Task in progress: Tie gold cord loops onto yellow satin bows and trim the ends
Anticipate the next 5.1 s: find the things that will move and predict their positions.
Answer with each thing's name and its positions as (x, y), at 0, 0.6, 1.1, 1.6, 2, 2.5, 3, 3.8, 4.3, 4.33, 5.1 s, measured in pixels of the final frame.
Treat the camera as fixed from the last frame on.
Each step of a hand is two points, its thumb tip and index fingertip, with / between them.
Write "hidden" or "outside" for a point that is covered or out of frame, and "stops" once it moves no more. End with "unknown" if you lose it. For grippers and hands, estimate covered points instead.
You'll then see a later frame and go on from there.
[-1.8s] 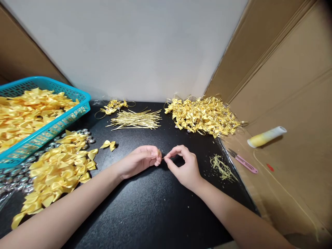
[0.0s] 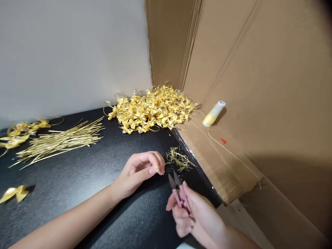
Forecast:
pink thread snips: (179, 194) (179, 177) (179, 175) (197, 161) (197, 143) (102, 182) (130, 177) (84, 195) (124, 167) (124, 166) (191, 156)
short gold cord piece: (165, 165) (172, 162) (172, 162) (171, 157) (104, 159) (93, 178) (105, 185) (85, 200) (101, 195) (101, 195) (168, 166)
thin metal needle: hidden hidden hidden hidden hidden hidden hidden hidden (80, 197) (83, 196) (90, 176)
left hand: (158, 169)/(158, 177) (167, 165)/(165, 172) (166, 166)/(165, 173) (165, 162)/(163, 169) (102, 167)/(105, 168) (89, 175)/(96, 179) (84, 181)/(90, 187) (79, 189)/(88, 193) (77, 189)/(81, 198) (79, 187)/(83, 196) (83, 178)/(89, 181)
right hand: (183, 179)/(171, 204) (180, 166)/(172, 182) (180, 165)/(173, 181) (186, 160)/(189, 173) (195, 143)/(198, 145) (98, 187)/(133, 179) (119, 192)/(144, 176) (93, 192)/(114, 189) (118, 168)/(138, 167) (117, 168)/(139, 166) (175, 159)/(194, 160)

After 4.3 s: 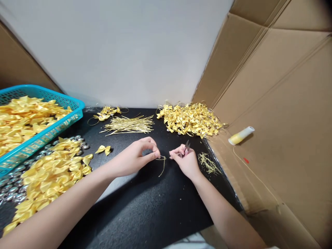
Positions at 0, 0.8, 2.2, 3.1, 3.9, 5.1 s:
pink thread snips: (187, 149) (230, 157) (244, 165) (244, 150) (234, 150) (246, 152)
short gold cord piece: (164, 165) (204, 163) hidden hidden hidden hidden
thin metal needle: (160, 160) (159, 150) (165, 158) hidden hidden hidden
left hand: (161, 153)/(157, 161) (159, 149)/(155, 154) (165, 157)/(161, 161) (189, 158)/(190, 155) (184, 157)/(185, 158) (184, 157)/(185, 158)
right hand: (171, 152)/(184, 156) (210, 159)/(227, 163) (233, 162)/(242, 172) (235, 147)/(234, 148) (230, 148)/(229, 148) (236, 147)/(243, 146)

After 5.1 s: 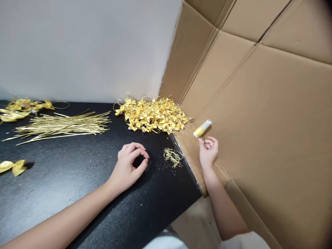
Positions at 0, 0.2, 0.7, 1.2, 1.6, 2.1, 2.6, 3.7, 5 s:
pink thread snips: (205, 143) (204, 142) (200, 139) (198, 139) (199, 140) (156, 154) (138, 158) (137, 158) (146, 157)
long gold cord: (220, 168) (220, 168) (220, 168) (220, 168) (220, 168) (220, 168) (220, 168) (214, 162) (206, 161)
left hand: (146, 158)/(147, 159) (145, 158)/(147, 159) (145, 158)/(147, 159) (145, 159)/(147, 160) (145, 158)/(147, 160) (153, 163)/(158, 149) (143, 146)/(146, 152) (142, 146)/(145, 152) (153, 159)/(154, 161)
right hand: (197, 140)/(203, 138) (197, 140)/(200, 140) (192, 137)/(197, 138) (192, 138)/(198, 139) (191, 138)/(198, 138) (158, 161)/(155, 149) (195, 140)/(196, 140) (192, 141)/(193, 143) (197, 140)/(195, 138)

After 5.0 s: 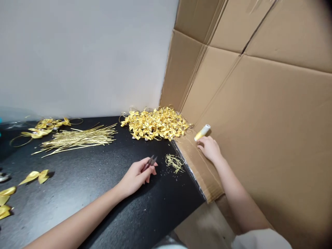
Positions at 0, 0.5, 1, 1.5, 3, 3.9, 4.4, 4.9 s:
pink thread snips: (149, 164) (153, 159) (157, 155) (161, 151) stops
long gold cord: (207, 166) (214, 162) hidden hidden (88, 198) (105, 178) (114, 168) (113, 168)
left hand: (156, 166)/(157, 168) (173, 153)/(175, 152) (175, 156)/(178, 148) (165, 131)/(166, 140) (102, 223)/(106, 237) (111, 196)/(119, 204) (111, 202)/(124, 201) (119, 197)/(123, 190)
right hand: (199, 146)/(197, 144) (203, 140)/(201, 143) (202, 126)/(199, 128) (160, 113)/(161, 114) (159, 137)/(164, 140) (118, 193)/(116, 185) (115, 195)/(112, 196) (115, 192)/(113, 194)

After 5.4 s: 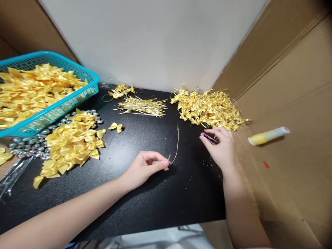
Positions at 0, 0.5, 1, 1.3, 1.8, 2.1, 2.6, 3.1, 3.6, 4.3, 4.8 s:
long gold cord: (177, 149) (177, 148) (178, 142) (171, 141) stops
left hand: (171, 164)/(168, 168) (170, 163)/(169, 167) (172, 167)/(169, 172) (165, 154)/(166, 160) (172, 165)/(174, 167) (170, 160)/(172, 164) (168, 157)/(170, 160) (169, 161)/(172, 162) (170, 165)/(172, 168) (167, 162)/(166, 168) (164, 160)/(163, 168)
right hand: (200, 137)/(202, 133) (203, 137)/(205, 135) (172, 160)/(172, 164) (175, 155)/(176, 160) (174, 156)/(173, 161) (170, 162)/(168, 154) (168, 161)/(169, 166) (173, 161)/(172, 166) (172, 159)/(169, 163) (166, 164)/(170, 165) (168, 160)/(172, 163)

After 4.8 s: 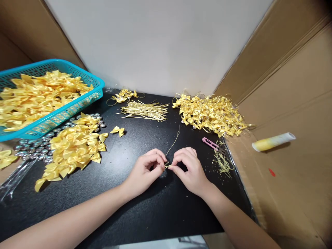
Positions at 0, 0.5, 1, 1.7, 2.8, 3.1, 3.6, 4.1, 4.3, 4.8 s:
right hand: (169, 165)/(173, 168) (169, 167)/(170, 166) (174, 164)/(173, 166) (172, 164)/(170, 167) (171, 168)/(169, 167) (172, 165)/(170, 169) (174, 162)/(173, 166) (177, 162)/(176, 159) (165, 176)/(168, 162) (169, 168)/(168, 172)

